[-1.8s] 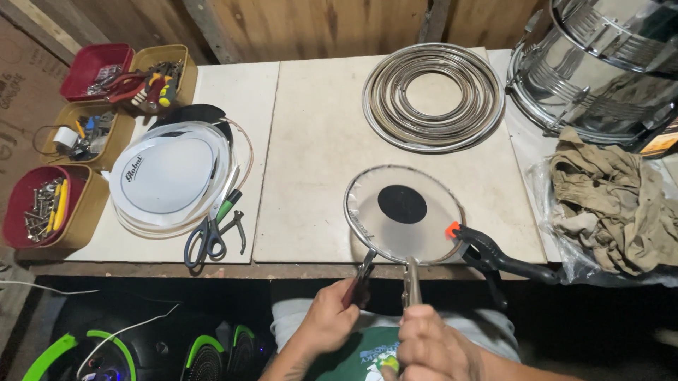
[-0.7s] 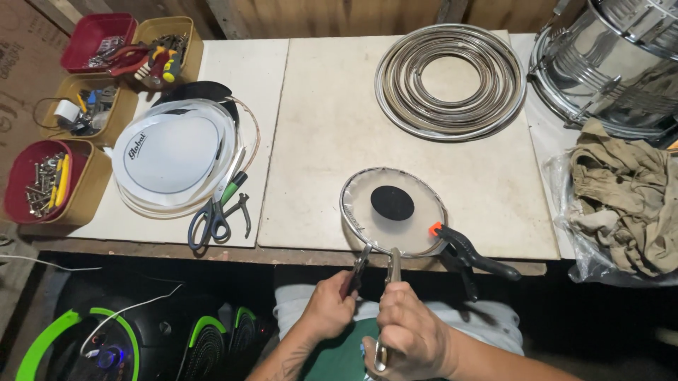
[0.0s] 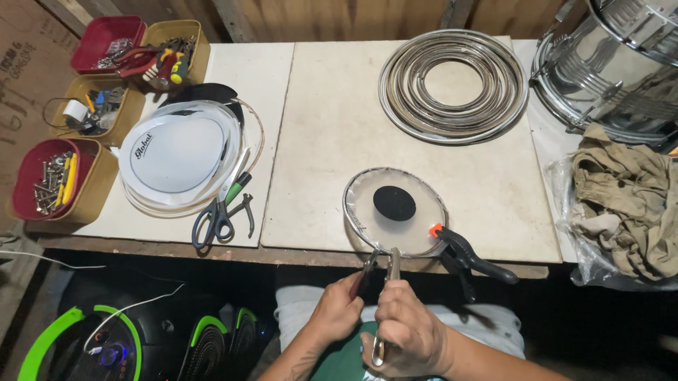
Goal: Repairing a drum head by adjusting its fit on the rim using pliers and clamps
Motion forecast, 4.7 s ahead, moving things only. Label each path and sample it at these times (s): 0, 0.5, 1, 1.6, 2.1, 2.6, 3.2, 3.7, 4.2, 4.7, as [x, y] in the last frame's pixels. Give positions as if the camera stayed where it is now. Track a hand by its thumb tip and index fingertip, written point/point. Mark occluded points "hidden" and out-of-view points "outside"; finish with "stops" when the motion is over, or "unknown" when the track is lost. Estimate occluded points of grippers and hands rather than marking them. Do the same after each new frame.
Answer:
red-handled pliers: [364, 275] [361, 276] [370, 280] [369, 280] [339, 264] [333, 263] [337, 266] [337, 266] [331, 260] [334, 265]
left hand: [355, 300]/[370, 276] [354, 304]/[358, 301] [360, 305]/[369, 281] [356, 310]/[361, 304] [333, 294]/[333, 292] [320, 290]/[311, 291] [324, 296]/[317, 294] [321, 293]/[314, 296] [312, 289]/[309, 289] [316, 295]/[309, 294]

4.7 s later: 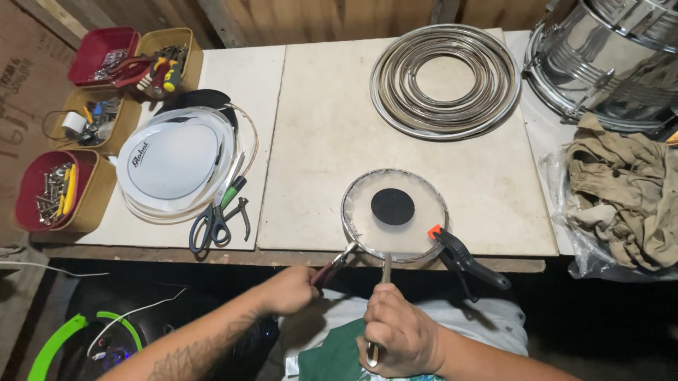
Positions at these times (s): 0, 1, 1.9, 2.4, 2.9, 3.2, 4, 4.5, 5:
clear drum head with black dot: [394, 215] [393, 213] [394, 215] [395, 216] [394, 214] [395, 213] [397, 191] stops
red-handled pliers: [332, 267] [340, 269] [347, 276] [349, 277] [356, 277] [357, 274] [316, 199] [310, 189] [310, 189]
silver locking pliers: [385, 288] [382, 286] [382, 288] [384, 289] [384, 286] [385, 284] [386, 262] [369, 247] [360, 250]
left hand: [315, 297]/[308, 296] [320, 302]/[314, 305] [327, 310]/[325, 310] [327, 309]/[325, 311] [337, 312]/[334, 310] [331, 306]/[331, 310] [334, 226]/[322, 221] [368, 231]/[391, 250] [346, 237]/[374, 252]
right hand: [361, 333]/[374, 336] [358, 332]/[371, 334] [360, 334]/[372, 336] [360, 334]/[373, 337] [362, 331]/[370, 335] [362, 329]/[373, 333] [364, 301]/[357, 281] [375, 315]/[368, 272] [479, 275]/[506, 243]

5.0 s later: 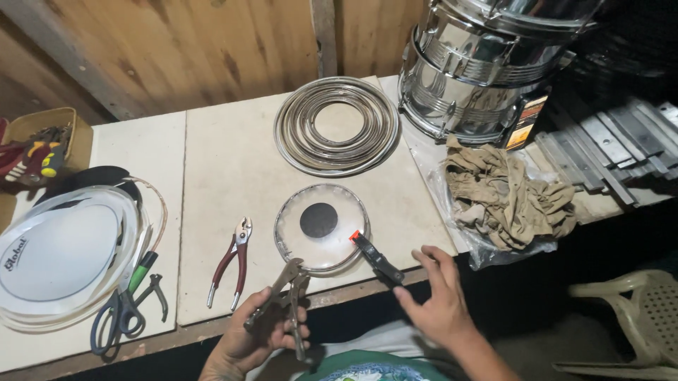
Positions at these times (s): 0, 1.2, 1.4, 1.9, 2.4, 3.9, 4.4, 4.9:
silver locking pliers: [286, 298] [259, 267] [253, 254] [240, 267] stops
black spring clamp with orange tips: [375, 258] [371, 264] [367, 268] [357, 279] [353, 287] [338, 258] [269, 287] outside
left hand: [270, 288]/[303, 295] [279, 289]/[243, 271] [274, 282]/[242, 258] [288, 284]/[285, 281] [275, 288]/[276, 269] [324, 286]/[328, 281] [282, 305]/[276, 306] outside
right hand: [398, 292]/[412, 257] [398, 276]/[383, 267] [395, 279]/[377, 272] [380, 298]/[370, 284] [369, 306]/[357, 293] [366, 273]/[351, 252] [319, 270]/[306, 263] [388, 259]/[381, 254]

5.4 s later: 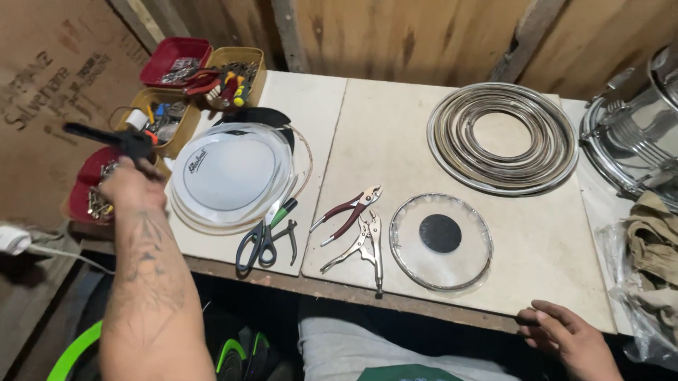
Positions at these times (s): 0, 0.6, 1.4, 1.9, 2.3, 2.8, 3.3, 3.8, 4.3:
clear drum head with black dot: [441, 240] [441, 240] [458, 249] [473, 232] [465, 252] [466, 255] [468, 239] [469, 238] [464, 238]
red-handled pliers: [351, 212] [351, 212] [351, 212] [351, 212] [351, 212] [351, 212] [351, 212] [354, 206] [376, 233]
black spring clamp with orange tips: [125, 143] [163, 126] stops
left hand: [122, 156]/[139, 160] [332, 234]/[338, 226] [422, 279]/[406, 265] [428, 260]/[424, 259] [429, 269]/[427, 274] [429, 273]/[429, 277] [369, 254]/[340, 223] [344, 233]/[333, 214] [405, 269]/[393, 271]
right hand: [540, 313]/[532, 306] [495, 270]/[502, 263] [505, 256]/[506, 245] [524, 299]/[514, 262] [486, 305]/[491, 281] [481, 297]/[485, 275] [475, 280]/[486, 271] [479, 272]/[489, 266] [462, 278]/[474, 271]

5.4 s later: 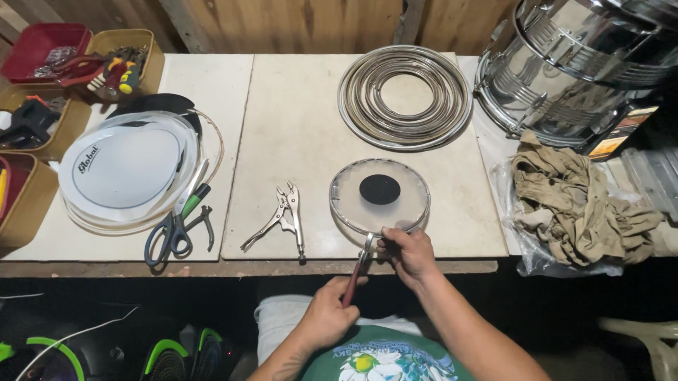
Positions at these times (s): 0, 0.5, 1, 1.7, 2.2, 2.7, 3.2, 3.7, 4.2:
clear drum head with black dot: [379, 198] [381, 199] [381, 199] [385, 199] [386, 199] [390, 203] [396, 204] stops
left hand: [351, 311]/[366, 280] [350, 310]/[365, 289] [349, 310]/[357, 304] [357, 314]/[367, 302] [356, 311]/[369, 297] [355, 314]/[366, 296] [357, 317]/[371, 297] [359, 314]/[370, 303] [357, 315]/[361, 308]
right hand: [383, 230]/[389, 232] [382, 231]/[385, 234] [380, 234]/[382, 238] [375, 238]/[379, 240] [375, 241]/[379, 234] [376, 242]/[386, 239] [384, 241]/[388, 244] stops

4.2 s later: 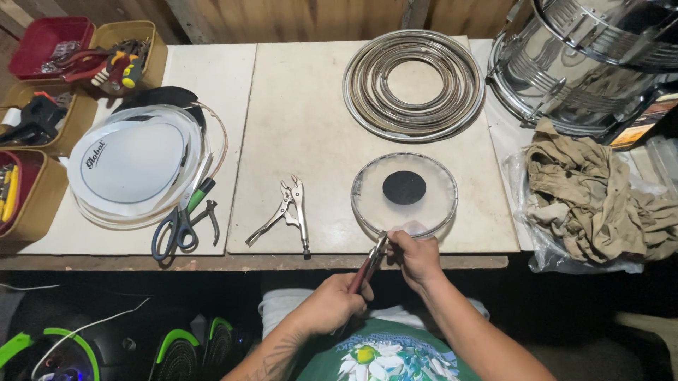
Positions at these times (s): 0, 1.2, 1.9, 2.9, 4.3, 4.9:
clear drum head with black dot: [405, 197] [405, 204] [404, 204] [426, 186] [404, 177] [408, 179]
red-handled pliers: [367, 267] [354, 279] [351, 281] [361, 284] stops
left hand: [361, 311]/[365, 303] [350, 313]/[352, 303] [345, 317]/[339, 319] [344, 322]/[353, 315] [351, 314]/[357, 307] [352, 320]/[360, 314]
right hand: [389, 233]/[395, 235] [387, 245]/[381, 257] [384, 250]/[383, 258] [401, 257]/[391, 252] [451, 206]/[443, 198] [454, 212]/[446, 199]

